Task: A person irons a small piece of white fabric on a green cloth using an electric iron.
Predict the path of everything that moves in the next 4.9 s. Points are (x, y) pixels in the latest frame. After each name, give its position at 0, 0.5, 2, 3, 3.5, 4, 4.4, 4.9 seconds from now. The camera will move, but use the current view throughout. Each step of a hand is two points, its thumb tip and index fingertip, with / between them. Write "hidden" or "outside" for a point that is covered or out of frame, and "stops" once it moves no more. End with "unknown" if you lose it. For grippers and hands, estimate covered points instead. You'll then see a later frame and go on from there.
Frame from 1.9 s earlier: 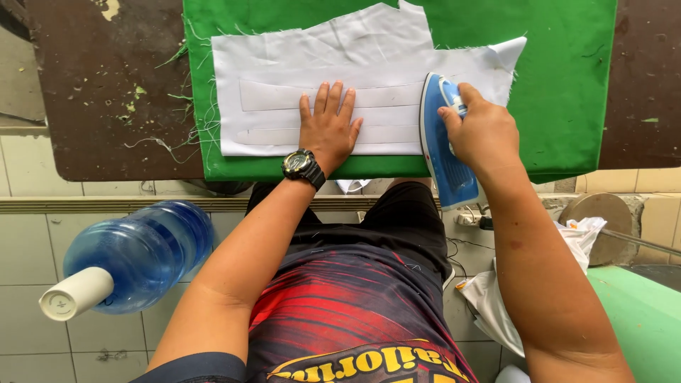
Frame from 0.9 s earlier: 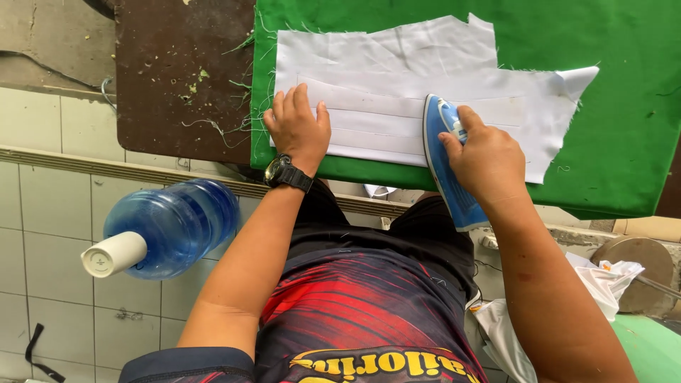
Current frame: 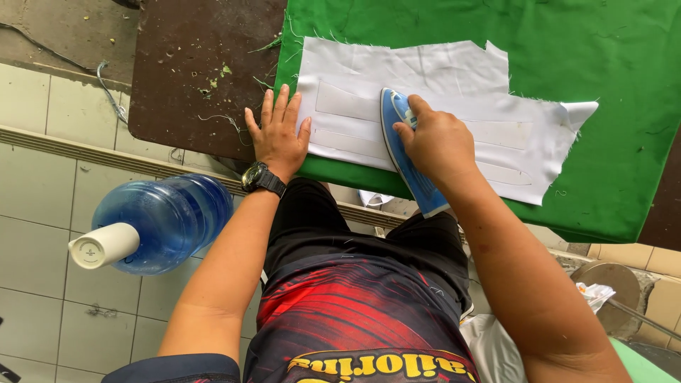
blue and white electric iron: (412, 155) (432, 164) (380, 142) (351, 137) (327, 133) (313, 129) (308, 129) (308, 126)
left hand: (309, 119)/(299, 96) (314, 133)/(289, 100) (311, 135)/(287, 102) (304, 135)/(288, 100) (296, 135)/(287, 105) (277, 126)/(274, 104) (271, 127)/(271, 107) (267, 127)/(271, 108)
right hand: (400, 126)/(415, 102) (411, 152)/(414, 122) (350, 127)/(354, 95) (330, 101)/(350, 74) (313, 101)/(338, 62) (305, 84)/(331, 61) (301, 87)/(327, 63) (297, 83)/(322, 58)

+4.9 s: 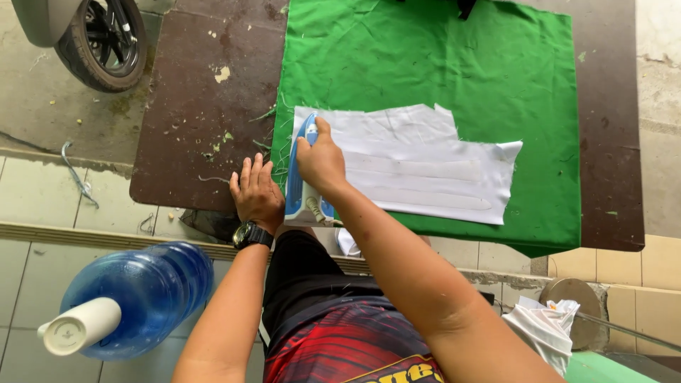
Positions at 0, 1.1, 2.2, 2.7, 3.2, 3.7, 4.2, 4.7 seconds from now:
blue and white electric iron: (310, 173) (302, 180) (316, 171) (384, 176) (390, 163) (413, 171) (433, 187) (434, 170)
left hand: (268, 180)/(271, 163) (272, 180)/(271, 161) (268, 180)/(272, 163) (348, 174)/(351, 147) (356, 180)/(352, 148) (355, 179)/(353, 148) (385, 179)/(386, 154) (388, 177)/(387, 155)
right hand: (301, 138)/(317, 120) (300, 142)/(315, 124) (305, 142)/(320, 118) (385, 154)/(395, 132) (389, 135)/(396, 118) (413, 149)/(418, 131) (435, 171)/(446, 150) (438, 147)/(444, 129)

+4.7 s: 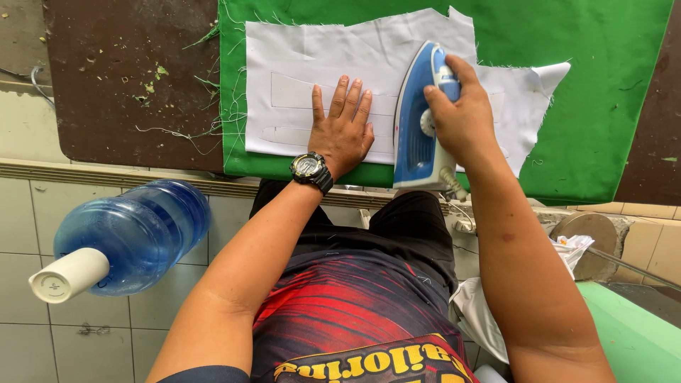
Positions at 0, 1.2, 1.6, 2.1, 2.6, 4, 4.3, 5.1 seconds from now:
blue and white electric iron: (426, 120) (467, 147) (497, 130) (522, 163) (539, 231) (496, 240) (493, 242) (485, 239)
left hand: (371, 124)/(370, 93) (377, 118)/(380, 95) (311, 109)/(296, 82) (262, 145)/(235, 137) (255, 144)/(239, 137) (485, 251)/(475, 235) (481, 256)/(472, 244) (474, 258)/(462, 241)
right hand: (432, 89)/(446, 59) (477, 124)/(498, 92) (516, 98)/(531, 72) (542, 140)/(553, 113) (556, 217)/(577, 190) (510, 264)/(556, 226) (499, 269)/(548, 231) (481, 260)/(519, 219)

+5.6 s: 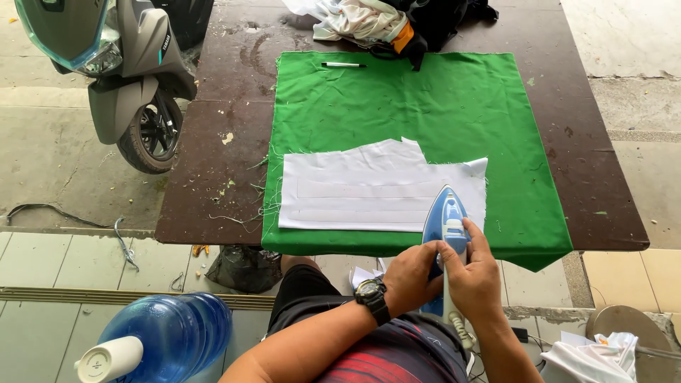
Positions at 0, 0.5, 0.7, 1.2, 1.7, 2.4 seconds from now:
blue and white electric iron: (447, 247) (450, 249) (450, 247) (523, 225) (531, 193) (534, 192)
left hand: (444, 272)/(443, 251) (440, 275)/(447, 252) (443, 267)/(435, 253) (341, 243)/(332, 230) (279, 237)/(260, 231) (279, 233)/(276, 235)
right hand: (443, 245)/(463, 221) (446, 244)/(466, 222) (444, 243)/(466, 223) (530, 202)/(543, 191) (538, 164)/(552, 153) (477, 232)/(480, 232)

